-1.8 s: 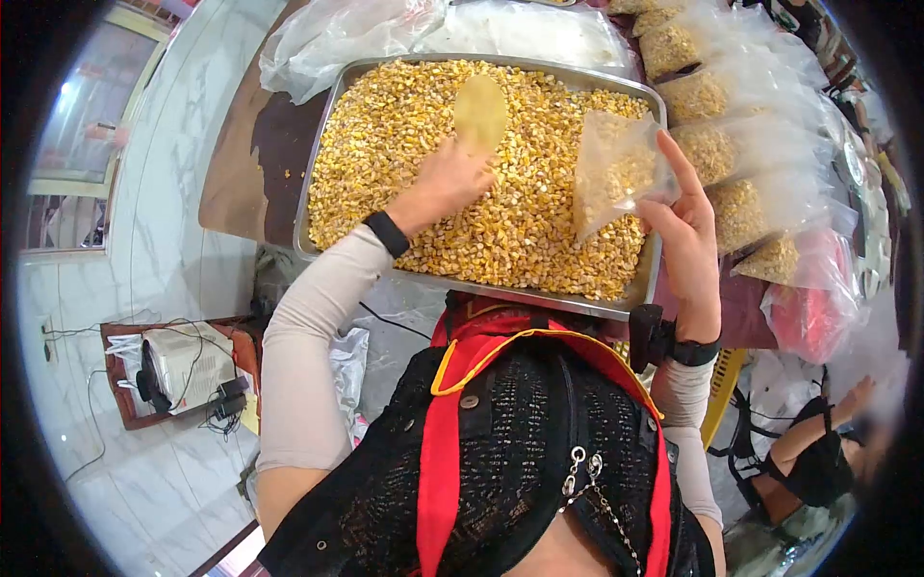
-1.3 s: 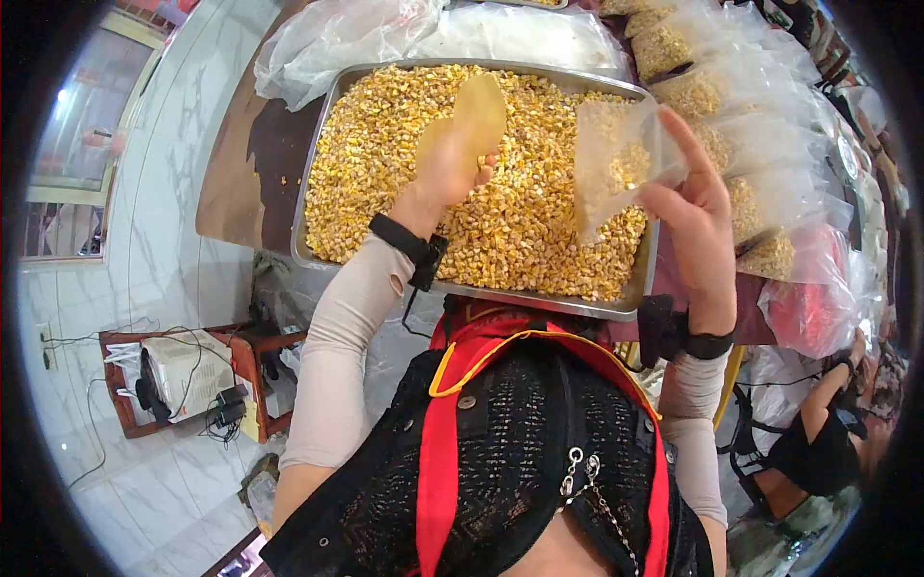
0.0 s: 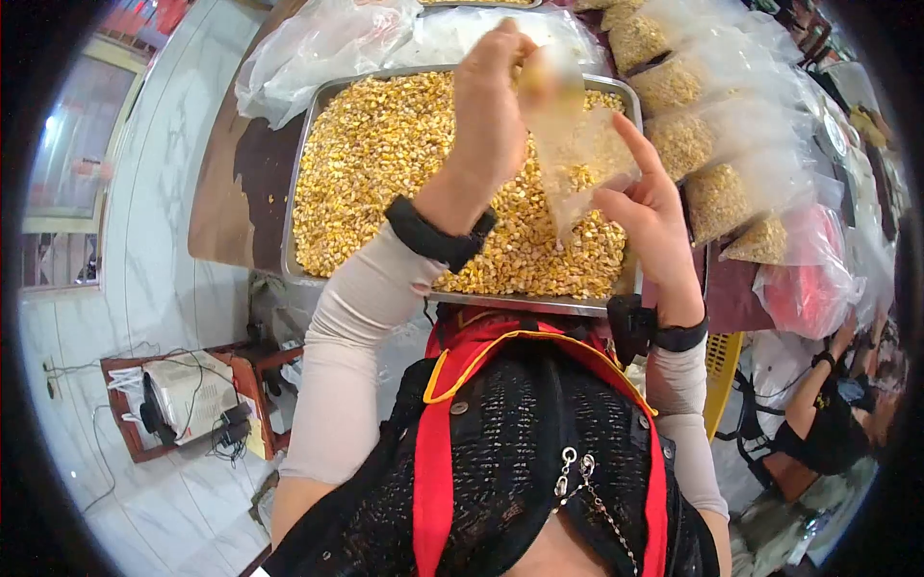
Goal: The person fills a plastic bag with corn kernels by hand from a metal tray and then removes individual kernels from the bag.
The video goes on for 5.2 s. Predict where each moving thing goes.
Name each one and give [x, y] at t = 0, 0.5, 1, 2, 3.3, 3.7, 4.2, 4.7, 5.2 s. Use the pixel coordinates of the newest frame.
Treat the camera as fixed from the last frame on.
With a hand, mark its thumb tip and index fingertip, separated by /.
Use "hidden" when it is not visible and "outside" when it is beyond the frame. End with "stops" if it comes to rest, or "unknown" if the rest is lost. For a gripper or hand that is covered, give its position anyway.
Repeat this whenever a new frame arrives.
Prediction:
left hand: [509, 31]/[538, 58] [509, 204]/[527, 189] [429, 151]/[436, 136] [534, 161]/[536, 157] [593, 77]/[609, 98] [497, 60]/[517, 79] [485, 220]/[508, 198] [461, 167]/[459, 154] [533, 197]/[535, 182]
right hand: [604, 200]/[613, 125] [625, 194]/[637, 130] [633, 205]/[640, 136] [627, 215]/[628, 141] [605, 206]/[614, 126] [613, 211]/[619, 133] [628, 202]/[639, 131] [625, 208]/[634, 134] [647, 192]/[654, 118]

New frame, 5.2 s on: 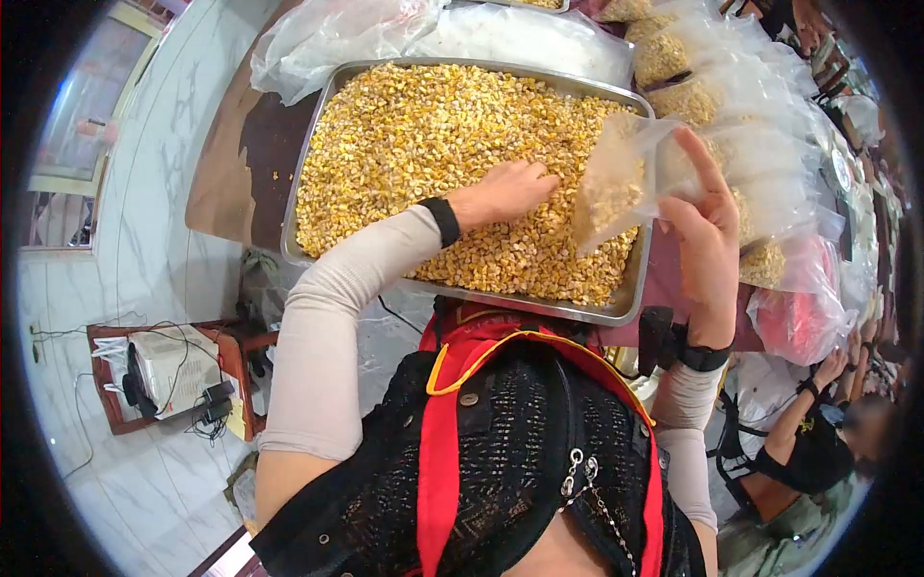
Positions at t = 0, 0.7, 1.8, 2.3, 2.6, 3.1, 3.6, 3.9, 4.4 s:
clear plastic bag with corn kernels: [621, 177] [597, 177] [614, 178] [607, 174] [609, 175] [612, 177] [610, 179] [611, 180] [611, 190]
left hand: [545, 199]/[547, 185] [471, 89]/[497, 90] [445, 75]/[457, 85] [510, 172]/[525, 155] [470, 162]/[477, 153] [476, 136]/[476, 130] [483, 72]/[504, 82] [624, 43]/[635, 67] [654, 82]/[654, 109]
right hand: [665, 206]/[678, 136] [613, 205]/[630, 132] [634, 209]/[653, 139] [631, 202]/[649, 133] [633, 208]/[648, 139] [637, 213]/[652, 141] [632, 218]/[646, 143] [620, 208]/[645, 135] [622, 211]/[638, 132]

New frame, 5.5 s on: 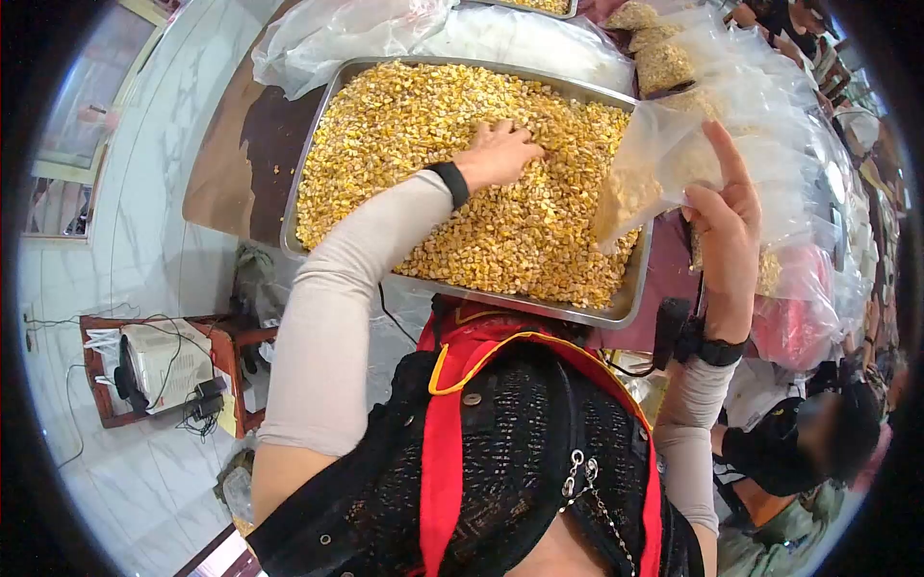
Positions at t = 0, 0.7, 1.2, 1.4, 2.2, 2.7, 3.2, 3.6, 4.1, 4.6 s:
clear plastic bag with corn kernels: [648, 169] [655, 216] [638, 211] [632, 208] [607, 166] [586, 166] [599, 175] [606, 166] [607, 172] [599, 173]
left hand: [512, 166]/[538, 152] [523, 164]/[533, 156] [517, 195]/[546, 187] [457, 174]/[480, 156] [507, 158]/[511, 169] [554, 13]/[585, 40] [626, 53]/[642, 93] [510, 105]/[511, 118] [484, 172]/[483, 161] [493, 87]/[511, 93]
right hand: [694, 195]/[704, 130] [704, 245]/[703, 203] [685, 228]/[675, 182] [678, 212]/[667, 162] [627, 199]/[640, 130] [592, 191]/[614, 117] [599, 194]/[620, 122] [624, 195]/[639, 129] [623, 200]/[638, 135] [613, 207]/[634, 138]

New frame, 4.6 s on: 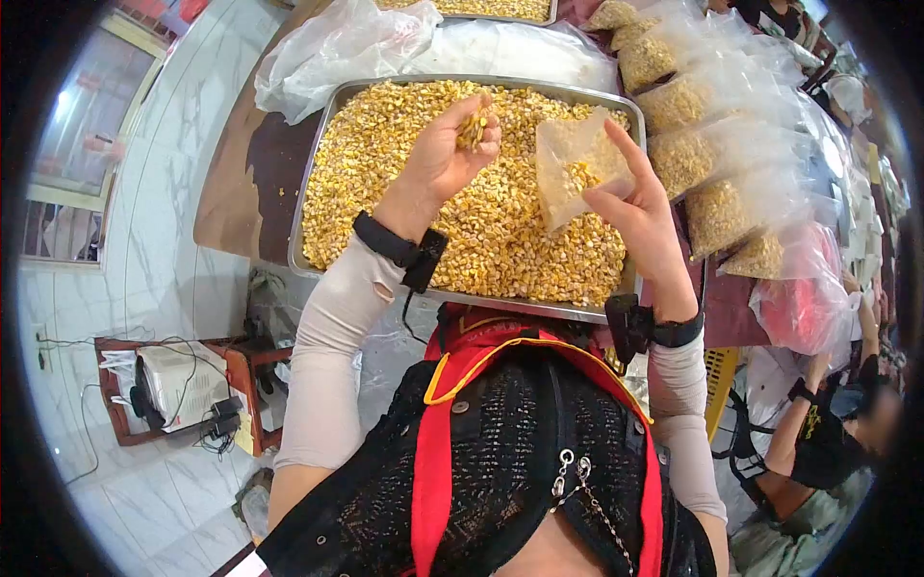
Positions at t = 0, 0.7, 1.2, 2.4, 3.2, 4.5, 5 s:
clear plastic bag with corn kernels: [576, 167] [586, 190] [591, 161] [559, 178] [555, 158] [618, 196] [623, 213]
left hand: [470, 97]/[487, 101] [612, 74]/[616, 104] [508, 205]/[510, 168] [510, 188]/[517, 178] [444, 212]/[453, 196] [594, 265]/[596, 194] [596, 262]/[585, 248]
right hand: [592, 198]/[607, 129] [587, 206]/[600, 131] [617, 188]/[621, 122] [595, 194]/[580, 142] [587, 189]/[591, 142] [631, 240]/[615, 209] [639, 264]/[631, 227]

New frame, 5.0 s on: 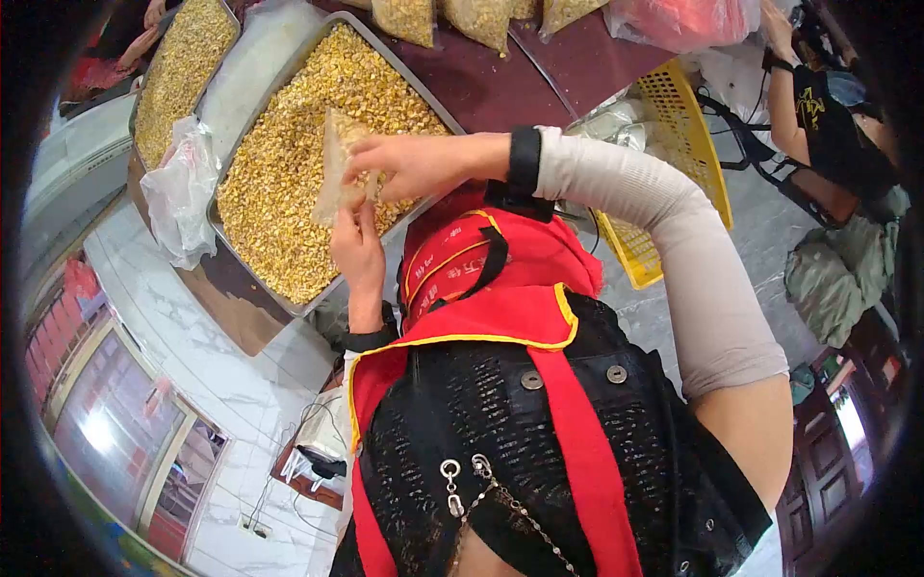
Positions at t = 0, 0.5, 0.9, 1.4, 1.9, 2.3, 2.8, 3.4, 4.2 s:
clear plastic bag with corn kernels: [346, 166] [334, 168] [314, 173] [287, 175] [278, 182] [270, 161] [270, 168] [252, 181] [255, 170]
left hand: [368, 204]/[361, 197] [350, 218]/[348, 213] [338, 221]/[329, 187] [292, 204]/[286, 185] [261, 182]/[264, 157] [247, 171]/[254, 149] [252, 233]/[260, 218] [303, 214]/[305, 193] [261, 187]/[262, 176]
right hand: [377, 194]/[349, 182] [622, 151]/[616, 120] [381, 203]/[357, 170] [294, 198]/[333, 187] [286, 182]/[275, 151] [272, 144]/[268, 151] [276, 163]/[262, 135] [259, 180]/[249, 142] [245, 157]/[263, 140]

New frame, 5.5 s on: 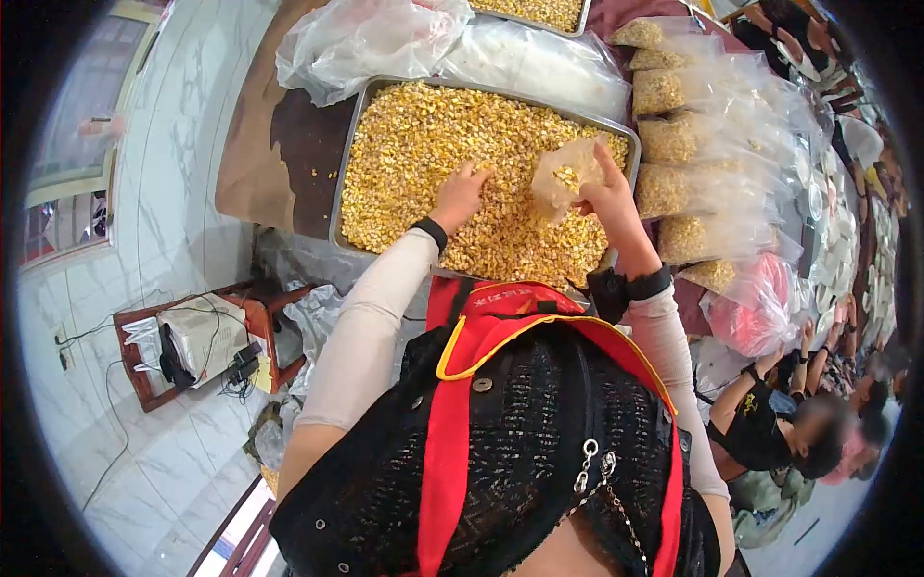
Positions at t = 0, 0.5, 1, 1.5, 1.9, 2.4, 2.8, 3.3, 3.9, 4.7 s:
clear plastic bag with corn kernels: [566, 179] [573, 191] [572, 187] [580, 195] [581, 194] [578, 199] [563, 189] [558, 183] [572, 196] [553, 188]
left hand: [476, 186]/[490, 169] [500, 199]/[510, 190] [490, 190]/[500, 175] [507, 211]/[513, 195] [493, 177]/[503, 175] [497, 162]/[506, 157] [549, 154]/[544, 158] [550, 160]/[543, 157] [555, 125]/[565, 154] [513, 121]/[530, 134]
right hand: [584, 188]/[599, 143] [597, 210]/[611, 163] [589, 207]/[599, 159] [597, 212]/[605, 174] [600, 200]/[589, 176] [608, 203]/[598, 179] [584, 195]/[586, 151] [579, 200]/[581, 157] [580, 206]/[588, 159] [578, 205]/[579, 159]

